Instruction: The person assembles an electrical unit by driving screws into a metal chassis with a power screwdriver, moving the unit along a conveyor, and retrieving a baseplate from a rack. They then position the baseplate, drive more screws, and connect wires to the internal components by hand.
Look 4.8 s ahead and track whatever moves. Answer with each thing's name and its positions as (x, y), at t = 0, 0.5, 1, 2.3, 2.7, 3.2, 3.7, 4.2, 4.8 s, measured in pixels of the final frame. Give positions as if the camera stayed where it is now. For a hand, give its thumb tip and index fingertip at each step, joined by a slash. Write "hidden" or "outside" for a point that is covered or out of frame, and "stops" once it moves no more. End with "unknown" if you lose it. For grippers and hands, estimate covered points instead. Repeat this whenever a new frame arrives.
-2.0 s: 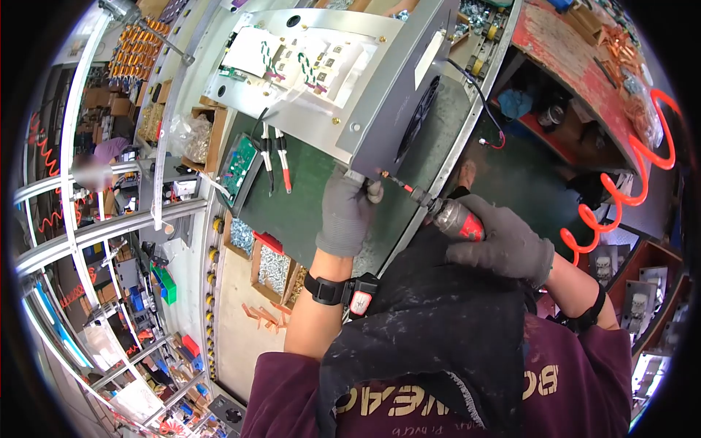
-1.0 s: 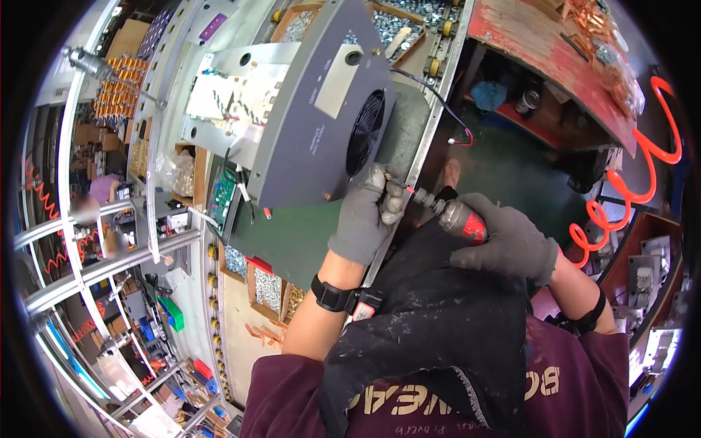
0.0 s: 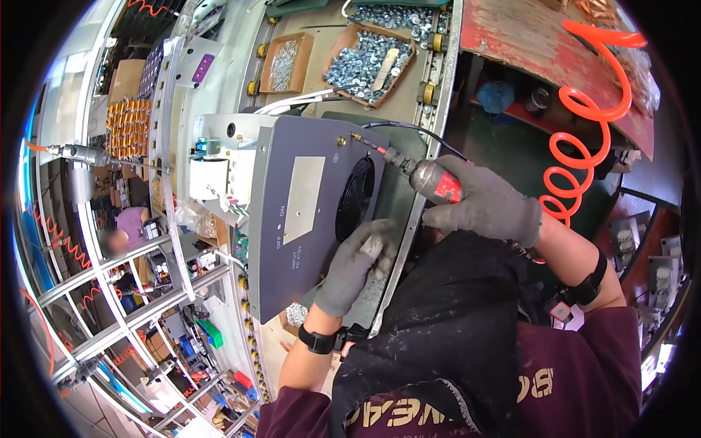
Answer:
red and black power screwdriver: (429, 180) (429, 156) (415, 152) outside outside outside hidden hidden hidden
metal chassis with grey front panel: (283, 192) (281, 188) (286, 181) (282, 187) (282, 187) (282, 188) (260, 183) (257, 180) (252, 174)
black fan cable with white connector: (422, 130) (422, 130) (422, 130) (377, 76) (332, 68) (304, 71) (278, 67) (269, 69) (279, 54)
left hand: (380, 237)/(392, 226) (360, 272)/(370, 265) (316, 282)/(327, 278) (468, 77)/(473, 74) (428, 71)/(433, 68) (406, 177)/(387, 156) (199, 280)/(224, 282) (214, 233)/(251, 253) (207, 233)/(245, 231)
right hand: (429, 222)/(434, 180) (447, 192)/(442, 133) (435, 180)/(429, 131) (441, 44)/(434, 59) (398, 30)/(403, 37) (335, 109)/(338, 115) (320, 136)/(321, 155) (325, 147)/(317, 165) (333, 111)/(322, 121)

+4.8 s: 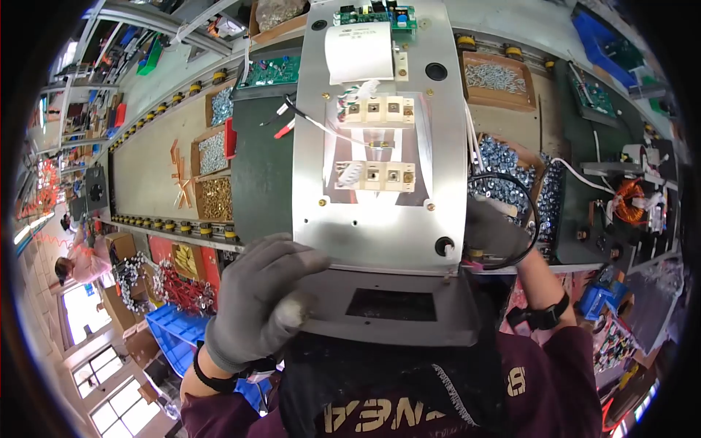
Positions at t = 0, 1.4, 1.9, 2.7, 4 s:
metal chassis with grey front panel: (378, 153) (503, 156) (483, 172) (297, 116) (258, 166)
black fan cable with white connector: (533, 208) hidden (564, 91) stops
left hand: (320, 317)/(319, 260) (388, 57)/(393, 53) (332, 232)/(369, 232) (244, 276)/(268, 254) (265, 273)/(284, 267)
right hand: (459, 227)/(447, 205) (655, 301)/(628, 316) unknown

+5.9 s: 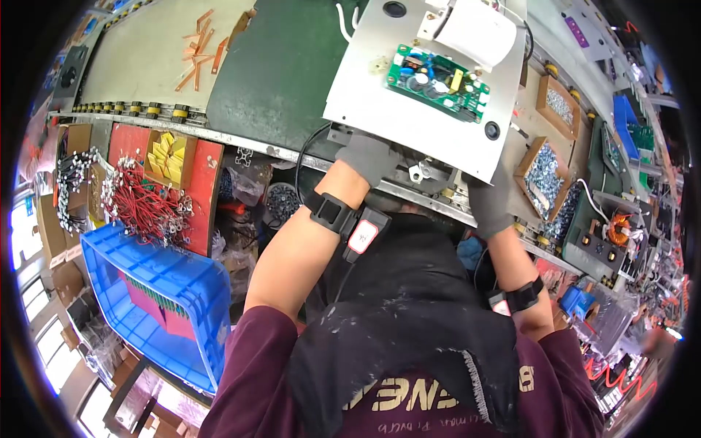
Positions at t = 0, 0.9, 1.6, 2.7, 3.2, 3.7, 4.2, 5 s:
red and black lead wire with ring terminals: hidden hidden hidden hidden (50, 215) (58, 214) (73, 200) (165, 142)
left hand: (400, 135)/(409, 115) (398, 135)/(404, 116) (386, 159)/(383, 148) (114, 177)/(111, 175) unknown
right hand: (465, 163)/(484, 142) (410, 173)/(406, 172) (430, 145)/(430, 134) (439, 224)/(450, 214) (283, 198)/(281, 186) (120, 229)/(105, 221) (53, 252)/(58, 234) (169, 27)/(181, 3)

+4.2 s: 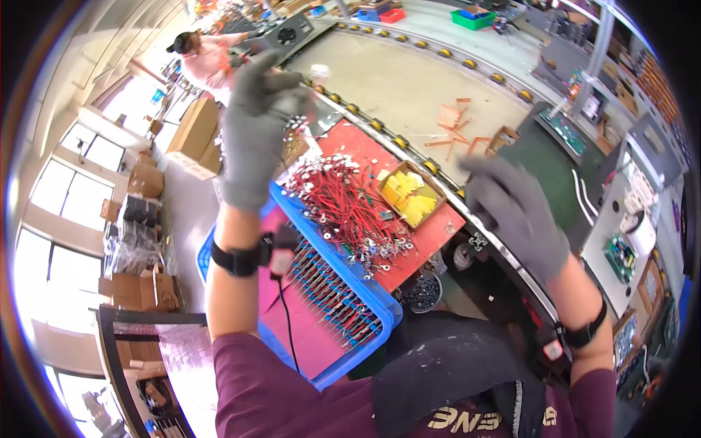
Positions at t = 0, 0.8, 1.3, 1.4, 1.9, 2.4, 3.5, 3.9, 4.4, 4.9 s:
red and black lead wire with ring terminals: (368, 149) (558, 218) (593, 305) (594, 314) (592, 337) (570, 324) (575, 318) (579, 315) (582, 315) (587, 317)
small silver bolt: hidden hidden (606, 340) (607, 345) (594, 342) (585, 332) hidden hidden hidden hidden
left hand: (296, 97)/(280, 61) (548, 266)/(549, 263) (596, 325)/(593, 321) (598, 329)/(596, 326) (595, 328)/(591, 328) (583, 326)/(581, 329) (585, 280)/(579, 283) (586, 280)/(582, 282) (586, 272)/(580, 273) (581, 290)/(574, 285)
right hand: (480, 188)/(466, 178) (617, 193)/(614, 179) (603, 347)/(604, 334) (605, 351)/(606, 338) (588, 349)/(598, 339) (587, 340)/(592, 333) (593, 303)/(598, 295) (586, 304)/(586, 299) stops

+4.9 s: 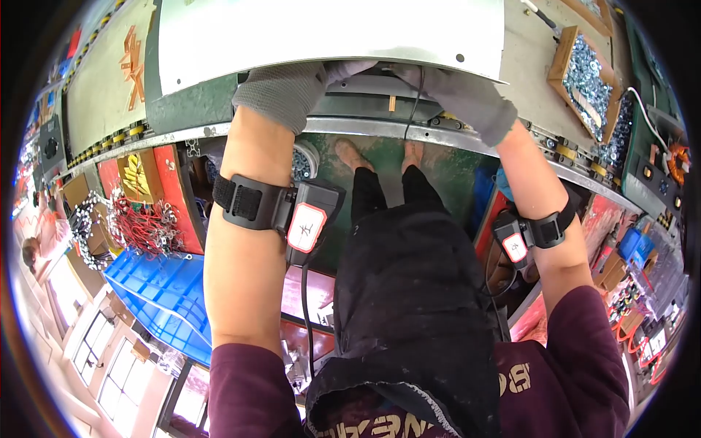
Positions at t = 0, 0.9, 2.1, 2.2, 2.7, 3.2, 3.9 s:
red and black lead wire with ring terminals: (418, 99) (412, 106) (374, 118) (374, 116) (377, 117) (375, 114) (370, 114)
left hand: (319, 77)/(316, 72) (336, 12)/(314, 2) (359, 59)/(320, 29) (358, 61)/(319, 31) (355, 63)/(322, 41) (362, 43)/(338, 34) (363, 49)/(337, 38)
right hand: (405, 72)/(402, 55) (419, 60)/(415, 52) (423, 38)/(413, 31) (425, 37)/(415, 31) (409, 52)/(394, 42) (409, 52)/(397, 41) (414, 44)/(406, 31)

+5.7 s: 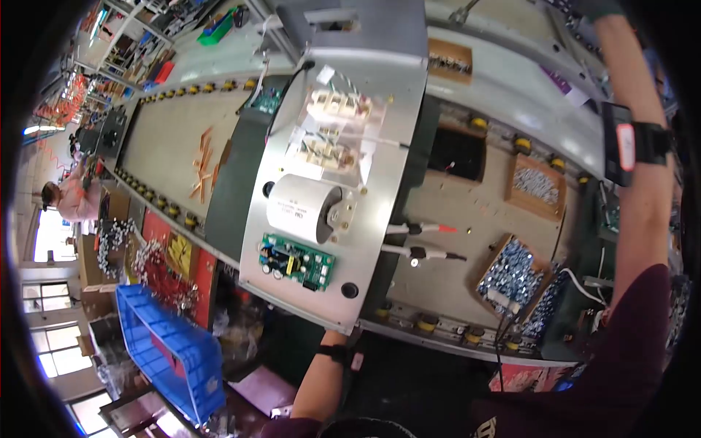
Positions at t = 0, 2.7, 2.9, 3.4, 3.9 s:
red and black lead wire with ring terminals: hidden hidden (342, 328) (311, 354) (265, 387)
long-shaft pneumatic socket driver: (469, 9) hidden (426, 187) (656, 99) (620, 69)

